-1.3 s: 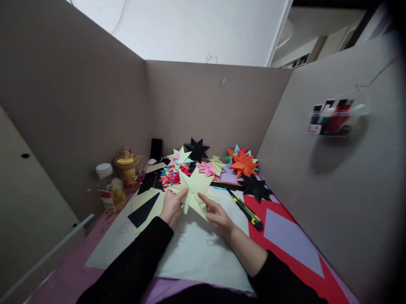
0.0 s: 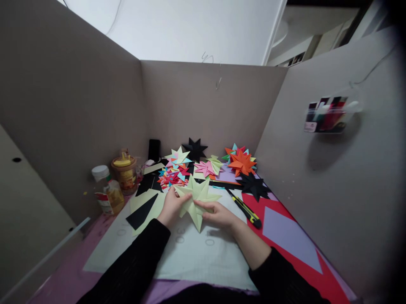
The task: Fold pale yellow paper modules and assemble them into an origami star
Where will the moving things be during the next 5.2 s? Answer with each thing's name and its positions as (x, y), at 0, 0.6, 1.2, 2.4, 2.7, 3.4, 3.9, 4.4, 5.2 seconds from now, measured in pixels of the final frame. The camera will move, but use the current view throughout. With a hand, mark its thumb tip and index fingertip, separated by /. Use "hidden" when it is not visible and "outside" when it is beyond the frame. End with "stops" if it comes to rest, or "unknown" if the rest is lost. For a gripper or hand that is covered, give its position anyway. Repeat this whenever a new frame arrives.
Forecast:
left hand: (192, 194)/(184, 187) (184, 189)/(186, 189) (182, 190)/(184, 188) (181, 189)/(183, 189) (185, 194)/(188, 190) (183, 190)/(183, 193) (189, 190)/(187, 186) (193, 195)/(193, 192) (184, 187)/(181, 189)

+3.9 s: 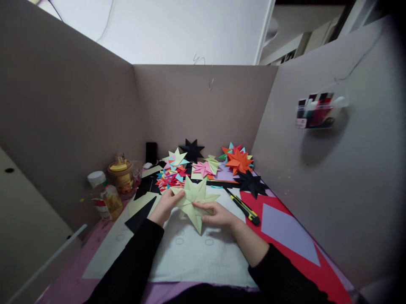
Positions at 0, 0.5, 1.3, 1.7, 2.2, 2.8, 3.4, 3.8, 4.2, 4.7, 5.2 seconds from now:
pale yellow origami star, partly assembled: (195, 200) (194, 198) (195, 197) (193, 198) (190, 199) (190, 212) (234, 184) (241, 180) (235, 183) (198, 209) (202, 194)
pale yellow folded paper module: (213, 164) (213, 164) (213, 164) (213, 164) (213, 164) (213, 164) (213, 164) (204, 167) (194, 171) (195, 189) (185, 190)
left hand: (186, 191)/(185, 188) (190, 196)/(191, 193) (181, 188)/(179, 191) (189, 195)/(188, 192) (187, 195)/(186, 191) (189, 204)/(189, 197) (206, 172)/(204, 171) unknown
right hand: (201, 221)/(192, 203) (201, 219)/(193, 200) (202, 216)/(195, 196) (205, 219)/(194, 200) (233, 185)/(210, 185) (206, 211)/(189, 207) (246, 182)/(233, 183) (255, 180)/(241, 178) (241, 184)/(232, 181) (199, 202)/(192, 203) (211, 196)/(199, 195)

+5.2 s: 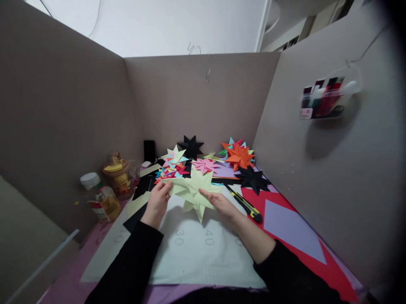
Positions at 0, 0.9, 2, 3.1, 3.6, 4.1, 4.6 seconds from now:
pale yellow origami star, partly assembled: (200, 193) (199, 188) (200, 193) (199, 192) (199, 195) (197, 199) (195, 199)
pale yellow folded paper module: (184, 188) (191, 198) (195, 196) (185, 196) stops
left hand: (174, 183)/(172, 187) (184, 196)/(180, 192) (189, 201)/(192, 202) (176, 187)/(174, 184) (176, 187)/(173, 183) (180, 187)/(177, 184) (181, 189)/(175, 186)
right hand: (209, 195)/(198, 194) (201, 203)/(194, 193) (198, 204)/(190, 202) (211, 198)/(199, 192) (213, 200)/(197, 195) (211, 203)/(195, 199) (204, 210)/(193, 201)

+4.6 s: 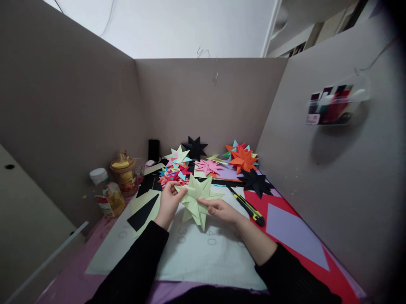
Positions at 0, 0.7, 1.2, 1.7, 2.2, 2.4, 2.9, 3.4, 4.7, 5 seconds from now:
left hand: (186, 188)/(180, 185) (192, 193)/(183, 183) (189, 192)/(180, 176) (192, 194)/(181, 175) (191, 193)/(180, 176) (188, 193)/(188, 187) (183, 190)/(185, 187) (182, 189)/(179, 189) (182, 188)/(182, 191) (181, 188)/(181, 192)
right hand: (209, 210)/(197, 201) (207, 209)/(197, 205) (207, 217)/(197, 201) stops

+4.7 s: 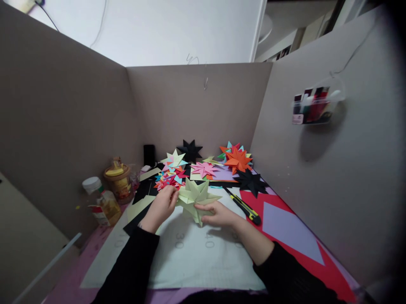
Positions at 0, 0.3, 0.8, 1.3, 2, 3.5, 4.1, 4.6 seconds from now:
pale yellow origami star, partly assembled: (197, 199) (196, 201) (196, 199) (196, 201) (195, 203) (195, 210) (193, 205) (194, 204)
left hand: (178, 192)/(178, 196) (177, 192)/(177, 197) (178, 196)/(177, 192) (178, 200)/(176, 197) (177, 193)/(178, 194) (184, 199)/(184, 201) (175, 193)/(174, 195) (178, 192)/(176, 194)

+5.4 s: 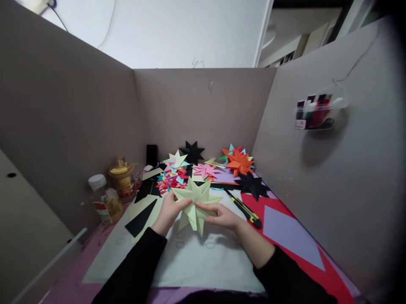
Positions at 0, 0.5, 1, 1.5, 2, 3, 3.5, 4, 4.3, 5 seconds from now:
pale yellow origami star, partly assembled: (195, 204) (195, 205) (194, 206) (194, 206) (194, 206) (195, 206) (206, 190) (229, 179) (233, 179) (233, 177)
pale yellow folded paper module: (211, 162) (211, 162) (211, 162) (211, 162) (211, 162) (211, 162) (211, 162) (211, 162) (213, 162) (220, 168)
left hand: (192, 199)/(188, 193) (189, 196)/(180, 190) (190, 197)/(182, 192) (189, 196)/(169, 179) (190, 197)/(170, 180) (191, 198)/(170, 178) (186, 186)/(167, 172) (207, 167)/(200, 162) (215, 158)/(213, 158) (218, 161)/(218, 157)
right hand: (205, 221)/(195, 204) (204, 221)/(194, 203) (204, 222)/(194, 205) (204, 223)/(193, 206) (207, 219)/(195, 200) (208, 219)/(195, 206) (216, 205)/(202, 193) (243, 188)/(227, 182) (246, 186)/(232, 182) (237, 180)/(226, 176)

